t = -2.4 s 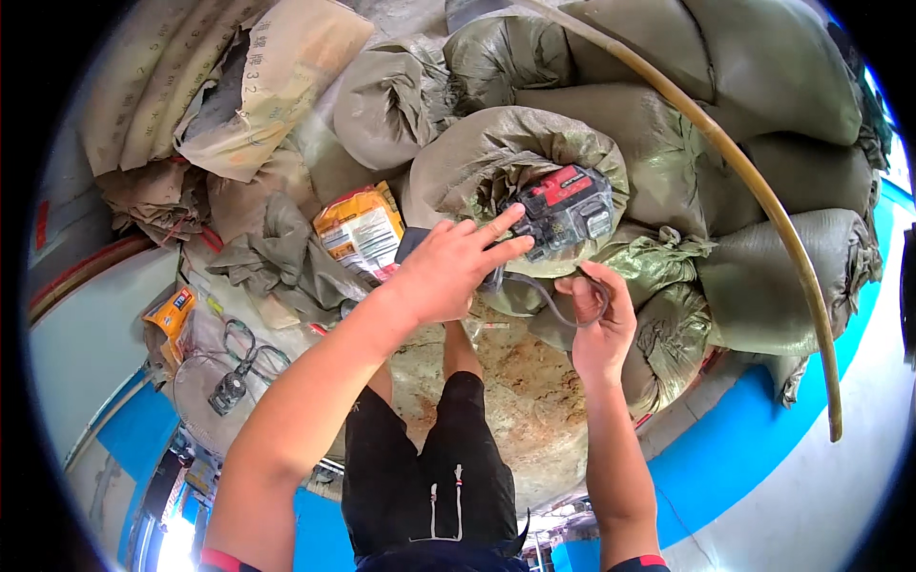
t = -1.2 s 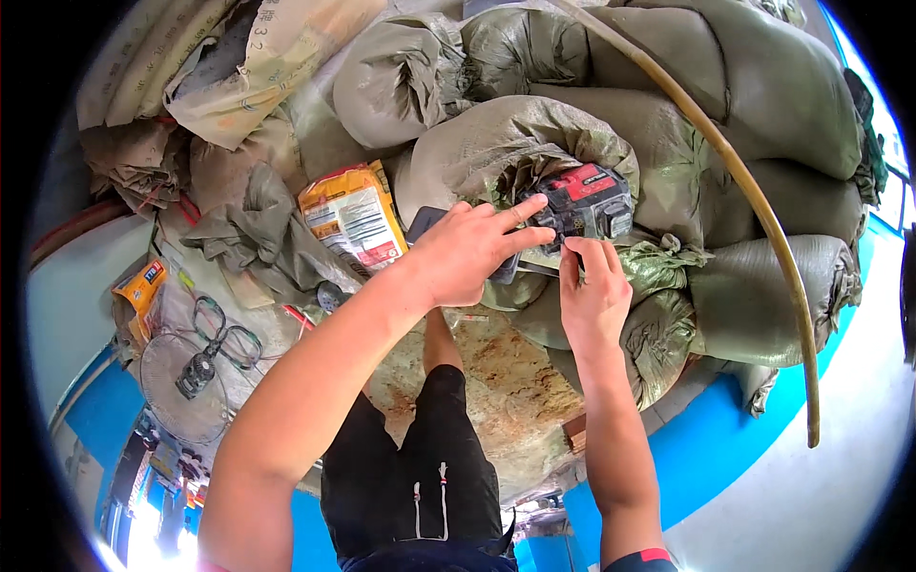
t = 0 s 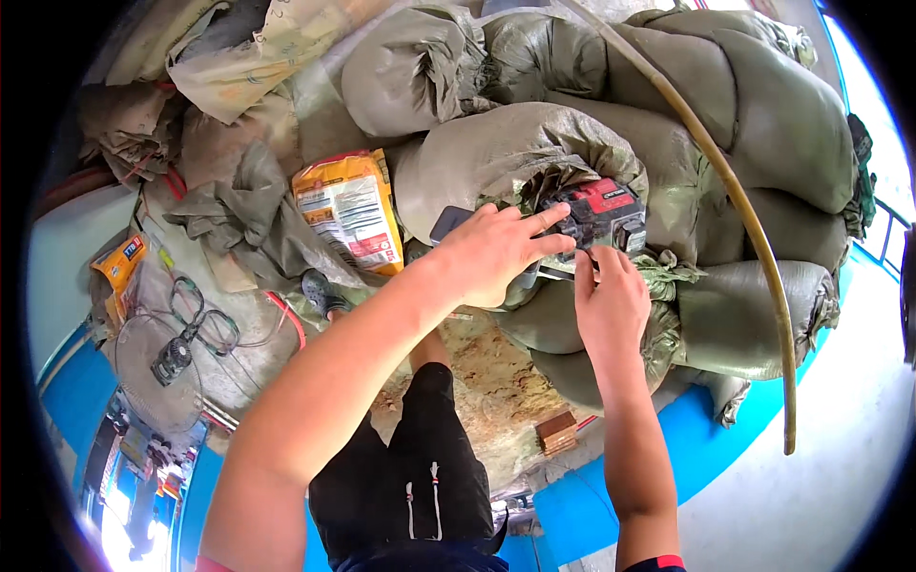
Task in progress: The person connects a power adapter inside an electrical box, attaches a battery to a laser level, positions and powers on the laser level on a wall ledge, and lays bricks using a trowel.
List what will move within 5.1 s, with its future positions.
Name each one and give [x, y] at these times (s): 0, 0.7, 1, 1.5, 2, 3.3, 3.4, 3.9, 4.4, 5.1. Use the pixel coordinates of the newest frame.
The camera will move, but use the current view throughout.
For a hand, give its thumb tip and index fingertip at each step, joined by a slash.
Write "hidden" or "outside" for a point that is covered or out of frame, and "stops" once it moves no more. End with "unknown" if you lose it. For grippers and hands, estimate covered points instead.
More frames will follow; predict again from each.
red and black laser level: [452, 226] [446, 229] [443, 236] [445, 262] [560, 378] [327, 465] [328, 499] [274, 566] [196, 551] [133, 530]
left hand: [494, 277]/[566, 242] [490, 282]/[560, 245] [491, 275]/[562, 244] [490, 307]/[561, 253] [562, 411]/[570, 335] [330, 478]/[319, 466] [326, 503]/[323, 491] outside/[272, 559] [200, 556]/[196, 541] [159, 525]/[159, 516]
right hand: [589, 257]/[599, 257] [585, 253]/[594, 267] [581, 253]/[591, 263] [618, 285]/[612, 280] [536, 407]/[555, 364] [408, 429]/[406, 407] [403, 425]/[399, 400] [261, 492]/[249, 471] [175, 551]/[188, 541] [114, 519]/[130, 528]

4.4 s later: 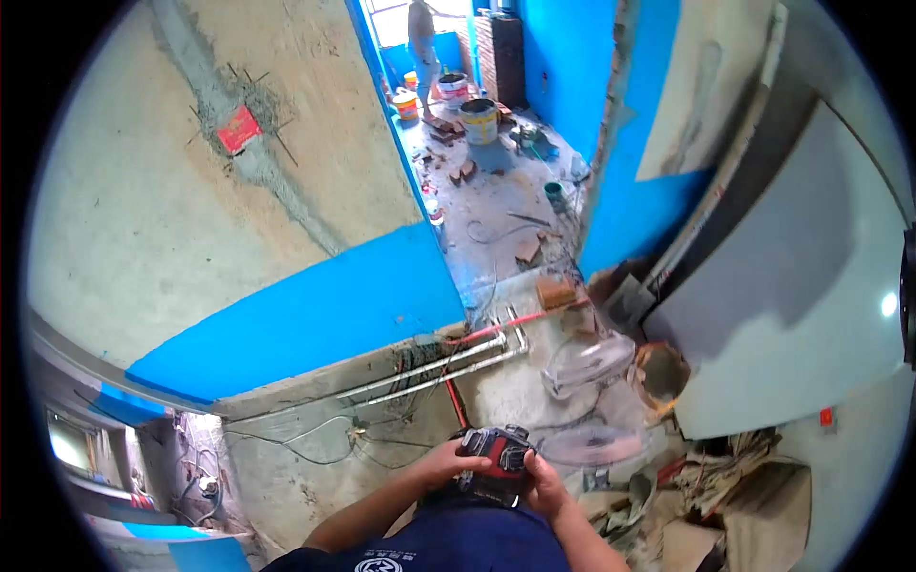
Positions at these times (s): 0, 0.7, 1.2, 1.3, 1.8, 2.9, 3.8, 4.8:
red and black laser level: [495, 463] [522, 186] [480, 94] [478, 81] [469, 68] [472, 45] [436, 46] [408, 52]
left hand: [487, 464]/[493, 451] [483, 248]/[485, 253] [475, 193]/[468, 197] [474, 183]/[467, 188] [449, 109]/[450, 111] [461, 36]/[460, 39] [424, 44]/[426, 46] [409, 46]/[408, 52]
right hand: [533, 452]/[505, 444] [560, 168]/[521, 171] [500, 73]/[484, 85] [497, 62]/[481, 75] [486, 52]/[476, 65] [472, 49]/[461, 52] [429, 54]/[427, 56] [419, 46]/[414, 52]

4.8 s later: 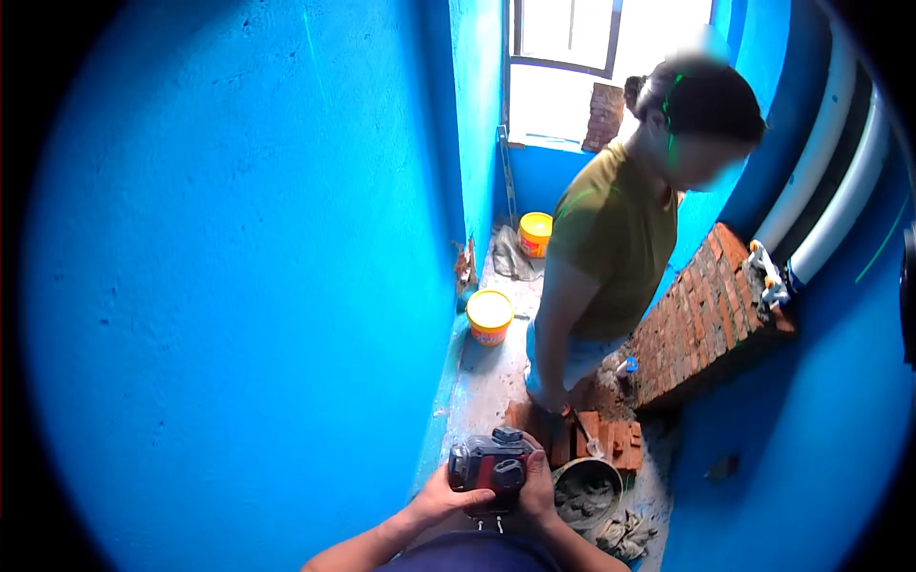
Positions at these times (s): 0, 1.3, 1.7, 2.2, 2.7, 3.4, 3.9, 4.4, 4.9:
red and black laser level: [490, 470] [541, 217] [554, 195] [530, 148] [510, 133] stops
left hand: [492, 496]/[489, 460] [532, 212]/[553, 199] [552, 191]/[541, 200] [533, 148]/[519, 145] [515, 139]/[501, 130] stops
right hand: [540, 451]/[519, 434] [553, 224]/[538, 222] [565, 199]/[557, 205] [543, 156]/[539, 165] [534, 166]/[534, 172] [522, 152]/[522, 157] [521, 152]/[521, 156] [517, 146]/[516, 143] [520, 149]/[521, 145]

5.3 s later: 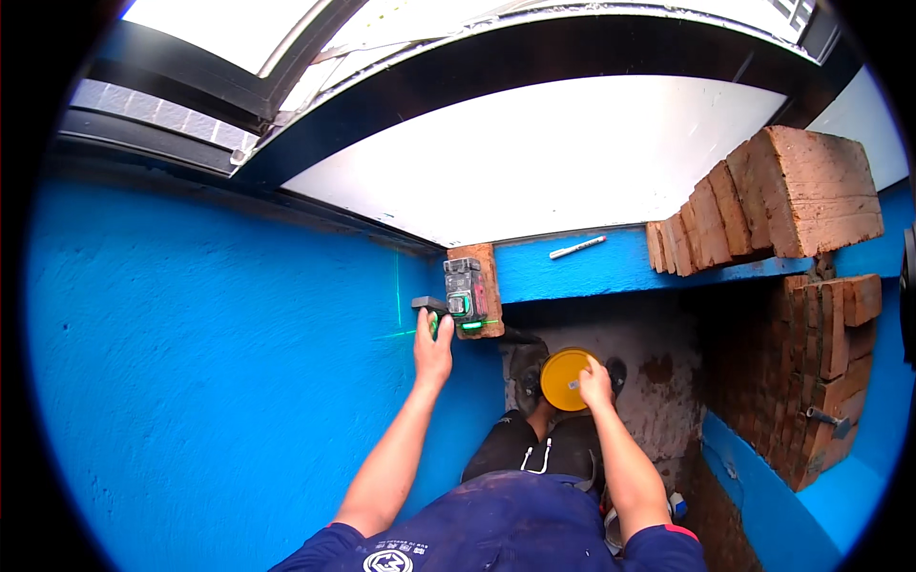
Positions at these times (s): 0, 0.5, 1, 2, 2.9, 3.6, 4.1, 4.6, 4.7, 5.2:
left hand: [448, 321]/[424, 311] [499, 426]/[488, 422] [493, 420]/[484, 418] [484, 395]/[470, 386] [463, 339]/[439, 311] [466, 343]/[439, 312] [462, 362]/[435, 334] [486, 336]/[459, 318] [479, 333]/[453, 315] [486, 316]/[457, 308]
right hand: [584, 371]/[588, 357] [629, 413]/[627, 410] [628, 391]/[623, 390] [625, 387]/[621, 388] [479, 341]/[480, 305] [487, 331]/[484, 300] [488, 321]/[485, 291] [597, 402]/[599, 384] [611, 422]/[616, 404] [620, 472]/[632, 460]

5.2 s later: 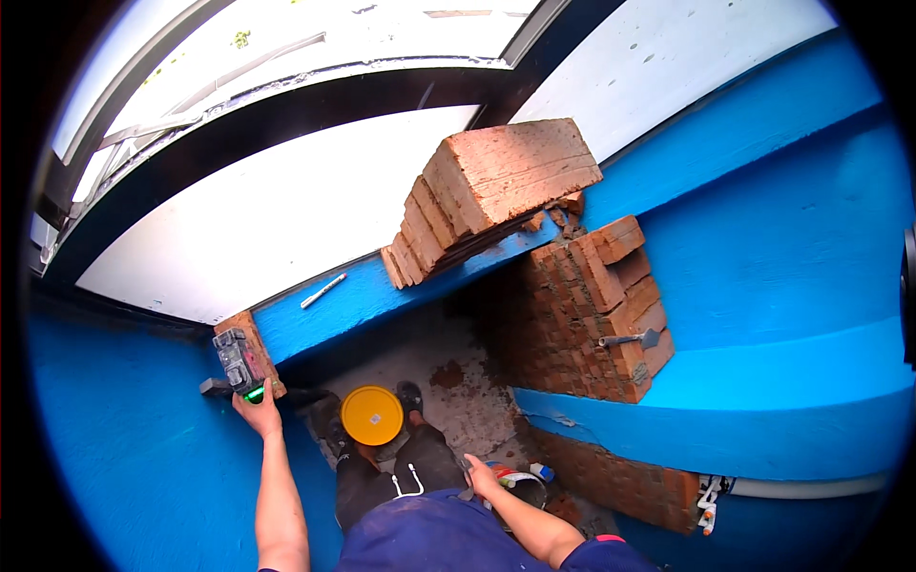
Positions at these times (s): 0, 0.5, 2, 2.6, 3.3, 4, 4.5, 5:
right hand: [461, 471]/[465, 456] [472, 463]/[463, 452] [485, 467]/[478, 455] stops

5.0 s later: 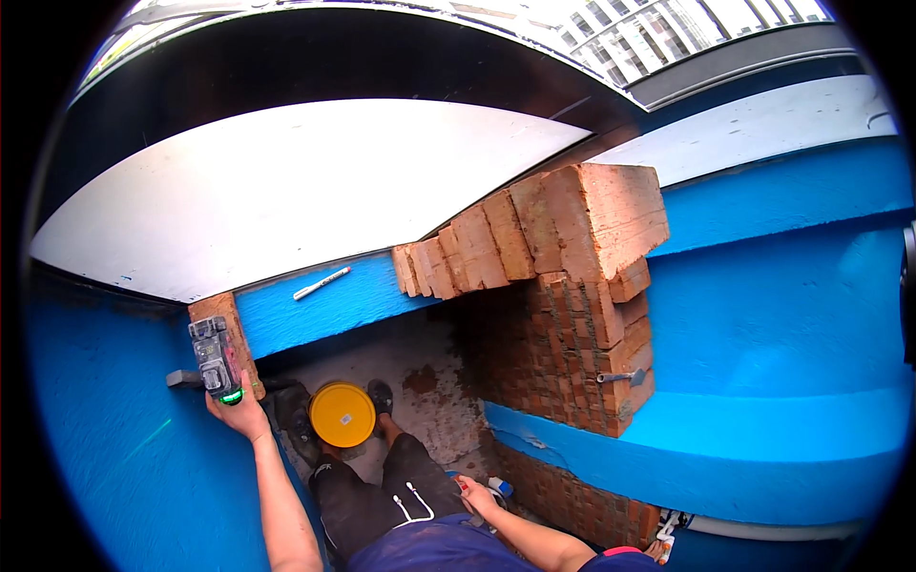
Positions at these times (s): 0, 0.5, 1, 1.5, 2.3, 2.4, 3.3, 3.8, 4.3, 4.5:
metal brick trowel: [623, 378] [623, 378] [623, 378] [623, 378] [623, 378] [623, 378] [641, 383] [667, 381] hidden hidden
left hand: [241, 375]/[217, 378] [243, 376]/[217, 379] [245, 376]/[214, 379] [251, 398]/[210, 403] [328, 493]/[315, 486] [327, 496]/[314, 494] [429, 399]/[415, 401] [412, 375]/[396, 370] [419, 356]/[402, 349] [438, 341]/[423, 334]
right hand: [461, 492]/[460, 478] [460, 492]/[459, 477] [460, 492]/[459, 474] [459, 491]/[457, 475] [559, 415]/[547, 419] [588, 393]/[566, 397] [614, 393]/[612, 406] [615, 391]/[608, 408] [578, 408]/[577, 432] [590, 396]/[589, 419]

